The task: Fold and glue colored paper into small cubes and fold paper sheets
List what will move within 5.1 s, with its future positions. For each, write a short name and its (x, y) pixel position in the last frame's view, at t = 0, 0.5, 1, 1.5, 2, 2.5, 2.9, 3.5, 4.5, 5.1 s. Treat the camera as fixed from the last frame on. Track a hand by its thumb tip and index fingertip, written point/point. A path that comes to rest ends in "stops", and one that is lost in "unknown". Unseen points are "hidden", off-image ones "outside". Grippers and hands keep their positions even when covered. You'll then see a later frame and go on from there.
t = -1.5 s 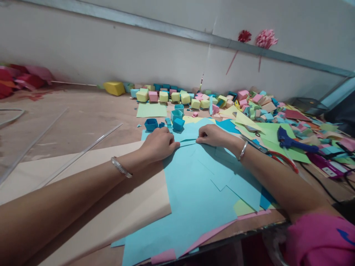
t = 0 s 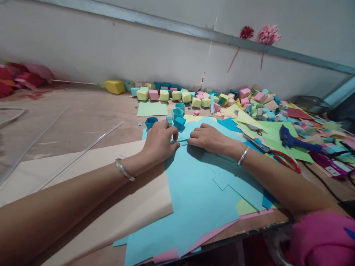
light blue paper strip: (184, 141) (187, 141) (191, 141) (194, 140) (189, 140) (185, 141) stops
left hand: (178, 143)/(176, 141) (179, 148)/(178, 153) (177, 148)/(178, 153) (178, 148)/(178, 152) (178, 148)/(177, 154) (168, 145)/(169, 152) (183, 147)/(179, 145) (179, 141)/(179, 141) (181, 138)/(176, 141) (184, 140)/(179, 144)
right hand: (195, 142)/(195, 145) (193, 150)/(194, 153) (206, 150)/(207, 156) (214, 148)/(213, 152) (199, 150)/(199, 155) (197, 145)/(197, 149) (195, 143)/(197, 148) (194, 138)/(193, 140) (195, 136)/(191, 138) (191, 138)/(188, 141)

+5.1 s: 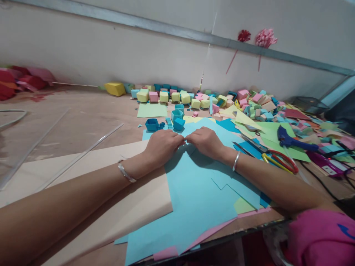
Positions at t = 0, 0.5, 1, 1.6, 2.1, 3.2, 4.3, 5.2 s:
light blue paper strip: (185, 140) (187, 135) (186, 130) (170, 149) (182, 187) (172, 131) (171, 130) (184, 135)
left hand: (183, 141)/(178, 145) (182, 138)/(179, 137) (178, 132)/(171, 140) (191, 149)/(178, 149) (193, 163)/(177, 168) (187, 143)/(177, 148) (186, 140)/(172, 154) (182, 131)/(178, 143)
right hand: (190, 138)/(187, 141) (194, 131)/(194, 136) (200, 123)/(199, 129) (192, 140)/(188, 143) (188, 155)/(186, 157) (190, 139)/(185, 139) (188, 150)/(183, 151) (193, 137)/(188, 134)

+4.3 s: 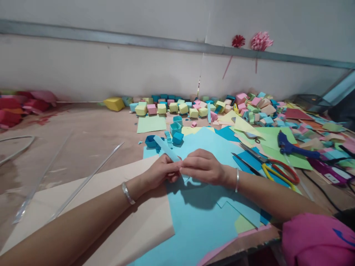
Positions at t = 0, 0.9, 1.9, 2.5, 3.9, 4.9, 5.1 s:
light blue paper strip: (171, 153) (184, 157) (184, 161) (185, 159) (185, 148) stops
left hand: (185, 162)/(173, 175) (182, 153)/(178, 164) (185, 157)/(179, 160) (188, 155)/(187, 163) (178, 150)/(180, 151) (176, 147)/(177, 148) (176, 147)/(176, 149)
right hand: (187, 174)/(183, 175) (192, 158)/(187, 156) (189, 166)/(184, 166) (190, 158)/(186, 157) (189, 153)/(187, 148) (191, 148)/(190, 146) (191, 148)/(189, 146)

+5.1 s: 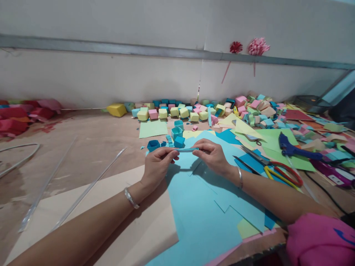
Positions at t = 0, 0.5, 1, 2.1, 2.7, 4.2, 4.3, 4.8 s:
light blue paper strip: (186, 150) (188, 153) (187, 153) (190, 158) (191, 159) (190, 162) (190, 160) (190, 156)
thin pointed metal tool: (247, 166) (247, 166) (242, 160) (251, 162) (234, 157) (234, 145) stops
left hand: (178, 151)/(179, 153) (180, 155)/(182, 152) (178, 156)/(182, 152) (181, 160)/(187, 159) (180, 164)/(186, 163) (180, 164)/(186, 162) (181, 163)/(186, 162) (182, 160)/(184, 160)
right hand: (193, 152)/(191, 151) (190, 154)/(188, 150) (247, 163)/(249, 166) (215, 162)/(211, 164) (204, 159)/(203, 162) (194, 162)/(192, 163) (195, 161)/(194, 163) (199, 154)/(196, 156)

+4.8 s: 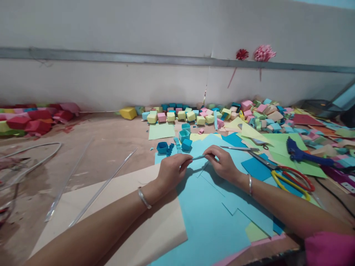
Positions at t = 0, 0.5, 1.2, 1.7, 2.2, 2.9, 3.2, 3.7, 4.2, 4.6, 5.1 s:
light blue paper strip: (198, 157) (198, 159) (198, 172) (201, 170) (200, 164) (202, 159) (200, 160) (199, 163) (199, 167) (201, 165) (199, 164)
left hand: (190, 160)/(192, 161) (190, 164)/(192, 166) (202, 175)/(197, 185) (203, 174)/(200, 187) (201, 169)/(202, 177) (198, 168)/(195, 176) (199, 167)/(196, 172) (196, 170)/(199, 167) (199, 171)/(196, 172) (199, 170)/(197, 171) (197, 168)/(193, 175)
right hand: (207, 155)/(204, 157) (205, 160)/(202, 158) (200, 173)/(199, 175) (203, 164)/(205, 170) (201, 160)/(202, 162) (201, 161)/(202, 160) (200, 160)/(201, 160) (203, 163)/(200, 164) (201, 167)/(200, 167) (203, 168)/(201, 167) (201, 165)/(198, 165)

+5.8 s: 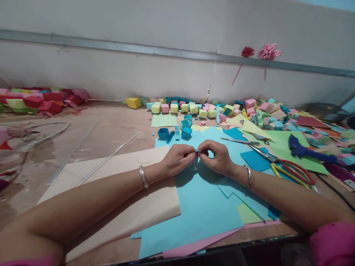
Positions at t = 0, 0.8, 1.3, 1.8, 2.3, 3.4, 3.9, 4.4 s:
left hand: (196, 154)/(189, 163) (197, 151)/(190, 160) (197, 152)/(196, 157) (198, 152)/(197, 156) (197, 151)/(195, 156) (198, 151)/(195, 158) (196, 152)/(188, 160) (198, 152)/(193, 158)

